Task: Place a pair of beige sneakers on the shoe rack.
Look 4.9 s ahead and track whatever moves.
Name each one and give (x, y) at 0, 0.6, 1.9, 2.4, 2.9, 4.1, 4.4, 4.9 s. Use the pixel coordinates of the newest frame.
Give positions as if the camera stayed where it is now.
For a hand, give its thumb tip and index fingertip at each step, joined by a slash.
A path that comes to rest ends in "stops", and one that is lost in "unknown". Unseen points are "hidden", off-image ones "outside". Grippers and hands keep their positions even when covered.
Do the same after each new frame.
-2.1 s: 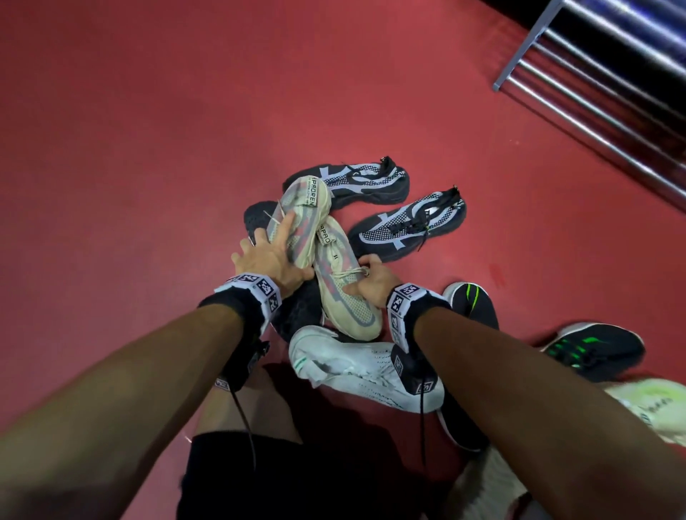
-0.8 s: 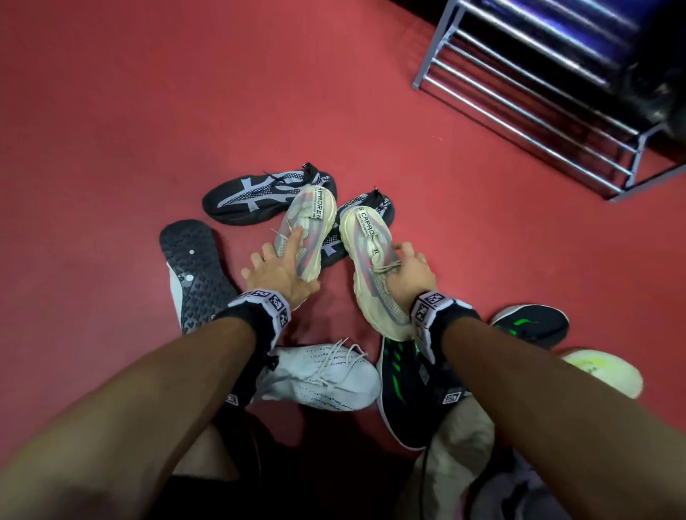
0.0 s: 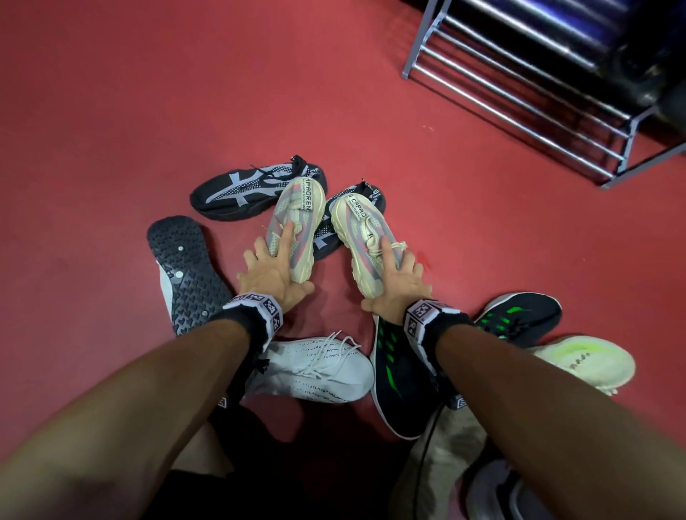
beige sneaker: (296, 231) (364, 153) (511, 6) (511, 4) outside outside stops
beige sneaker: (366, 247) (457, 181) (584, 31) (575, 32) (583, 19) (570, 10) stops
left hand: (313, 287)/(288, 221) (395, 211)/(373, 145) (530, 36)/outside (523, 36)/outside (524, 20)/outside (519, 19)/outside (519, 42)/(517, 7) (544, 74)/(541, 45)
right hand: (361, 305)/(387, 235) (438, 243)/(484, 177) (557, 48)/(596, 22) (545, 43)/(569, 33) (551, 37)/(573, 21) (535, 52)/(570, 24) (560, 53)/(589, 33) (586, 110)/(611, 92)

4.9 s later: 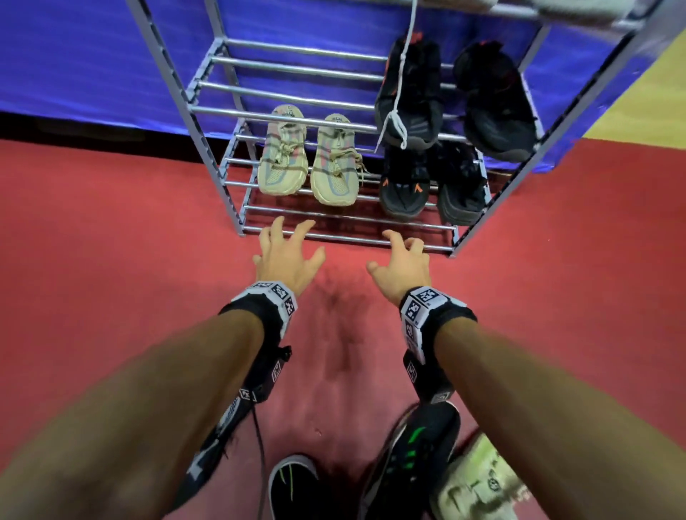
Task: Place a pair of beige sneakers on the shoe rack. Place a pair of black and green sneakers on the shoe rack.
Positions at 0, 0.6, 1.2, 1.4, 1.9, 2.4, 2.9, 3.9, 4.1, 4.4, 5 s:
black and green sneaker: (298, 493) (298, 493) (298, 493) (298, 493) (298, 493) (298, 493) outside (306, 429) (310, 425) (308, 410) (312, 387)
black and green sneaker: (412, 461) (412, 461) (412, 461) (412, 461) (412, 461) (412, 461) (409, 463) (382, 431) (382, 427) (381, 423) (378, 399)
left hand: (321, 247)/(311, 220) (326, 378)/(309, 340) outside outside outside/(232, 492) (322, 500)/(308, 450) (323, 492)/(308, 442) (321, 438)/(321, 390) (345, 475)/(320, 410) (332, 494)/(313, 428) (331, 476)/(317, 414)
right hand: (371, 261)/(386, 233) (393, 367)/(405, 328) (212, 514)/(221, 448) outside/(244, 458) (283, 519)/(294, 452) (380, 498)/(393, 447) (363, 469)/(413, 429) (372, 468)/(375, 408) (364, 489)/(386, 420) (370, 483)/(387, 421) (365, 474)/(386, 413)

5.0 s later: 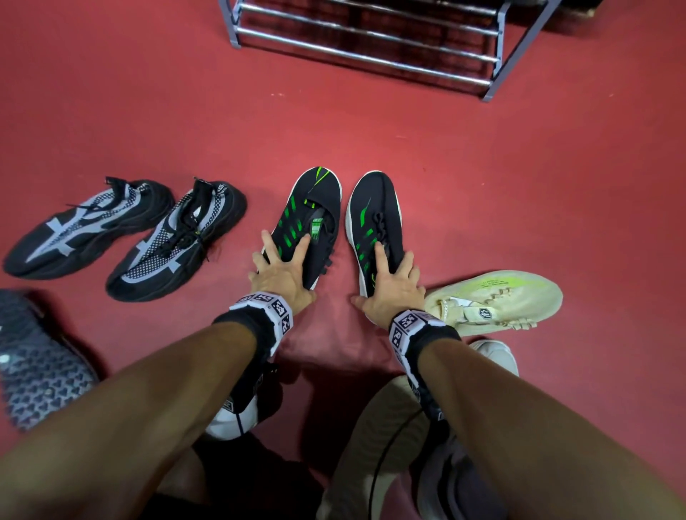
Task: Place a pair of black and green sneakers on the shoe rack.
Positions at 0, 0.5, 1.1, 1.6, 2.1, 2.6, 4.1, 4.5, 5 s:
black and green sneaker: (307, 231) (313, 221) (306, 193) outside hidden hidden outside outside outside
black and green sneaker: (375, 236) (380, 219) (383, 192) outside outside outside outside outside outside
left hand: (316, 295)/(306, 235) (332, 277)/(312, 228) (319, 246)/(309, 188) (278, 72)/outside outside outside outside outside outside
right hand: (351, 297)/(382, 242) (357, 281)/(377, 226) (359, 252)/(369, 201) (339, 97)/outside outside outside outside outside unknown

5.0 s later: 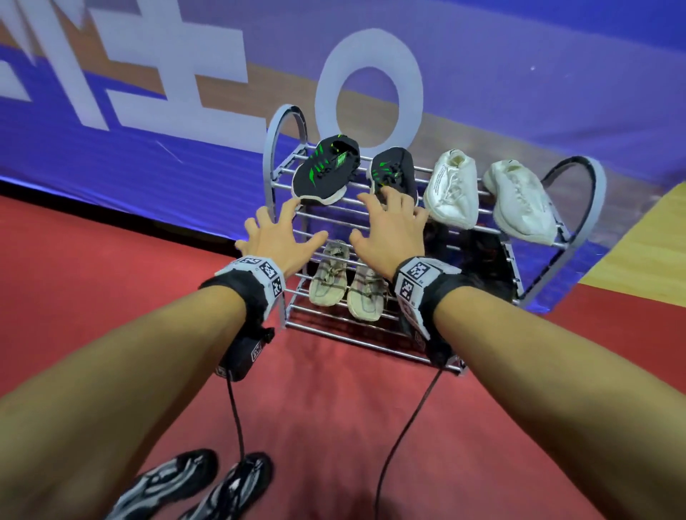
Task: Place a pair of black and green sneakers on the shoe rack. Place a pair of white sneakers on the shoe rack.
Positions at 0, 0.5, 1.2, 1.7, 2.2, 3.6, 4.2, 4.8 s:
left hand: (326, 232)/(298, 203) (282, 401)/(253, 359) outside outside outside outside outside outside
right hand: (356, 230)/(363, 196) (327, 406)/(335, 361) outside outside outside outside outside outside

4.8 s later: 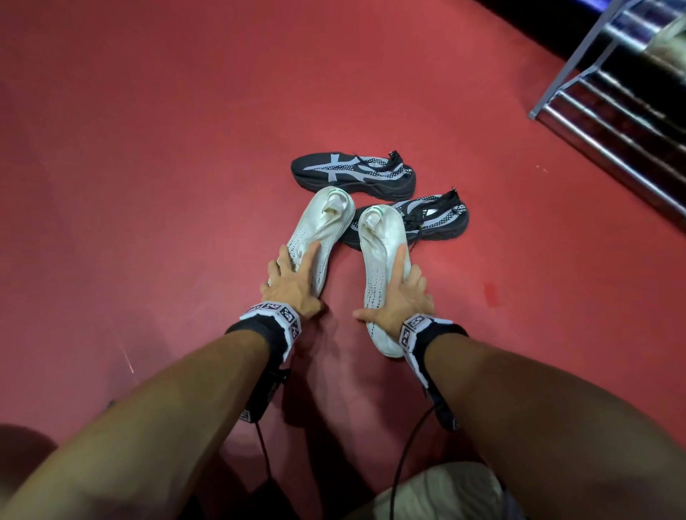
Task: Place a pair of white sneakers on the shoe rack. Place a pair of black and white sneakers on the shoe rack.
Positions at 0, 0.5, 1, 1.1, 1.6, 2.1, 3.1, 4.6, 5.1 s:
white knit sneaker with black sole: (317, 242) (318, 242) (320, 240) (326, 231) (462, 135) (627, 126) outside stops
white knit sneaker with black sole: (385, 277) (390, 263) (394, 267) (401, 261) (555, 189) (671, 203) outside stops
left hand: (320, 308)/(315, 242) (321, 302)/(312, 241) (335, 290)/(317, 235) (337, 282)/(322, 227) (451, 195)/(444, 134) (592, 177)/(602, 123) (657, 240)/outside (674, 193)/(677, 157) (503, 150)/(496, 114)
right hand: (350, 313)/(406, 246) (380, 315)/(403, 249) (382, 309)/(417, 240) (386, 299)/(424, 232) (523, 217)/(574, 151) (637, 216)/(683, 166) outside outside (569, 183)/(596, 149)

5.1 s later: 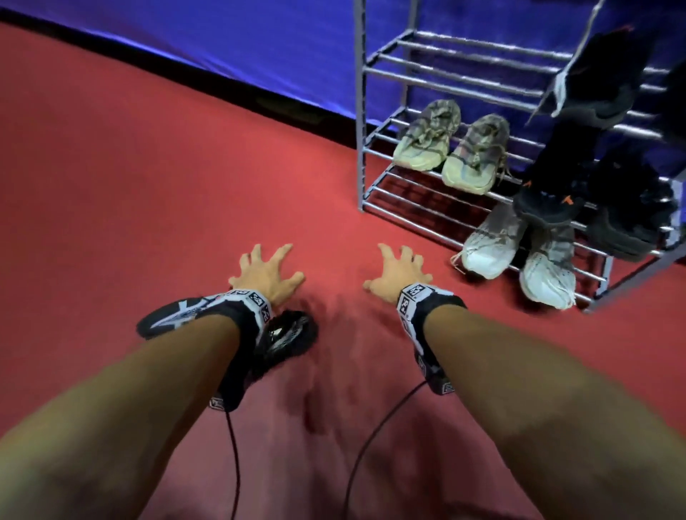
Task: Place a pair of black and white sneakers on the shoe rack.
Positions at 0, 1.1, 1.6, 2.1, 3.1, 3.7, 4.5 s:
black and white patterned sneaker: (182, 316) (205, 313) (259, 315) (307, 323) (305, 302) (281, 80) (337, 27)
black and white patterned sneaker: (279, 343) (296, 338) (338, 330) (369, 343) (367, 309) (379, 113) (443, 48)
left hand: (301, 272)/(290, 242) (199, 332)/(213, 293) (259, 343)/(248, 301) (307, 382)/(296, 317) (312, 343)/(303, 299) (287, 131)/(287, 82) (338, 84)/(337, 35)
right hand: (365, 283)/(381, 245) (303, 355)/(316, 314) (323, 350)/(356, 326) (345, 379)/(381, 323) (349, 361)/(360, 312) (340, 160)/(368, 103) (402, 98)/(429, 46)

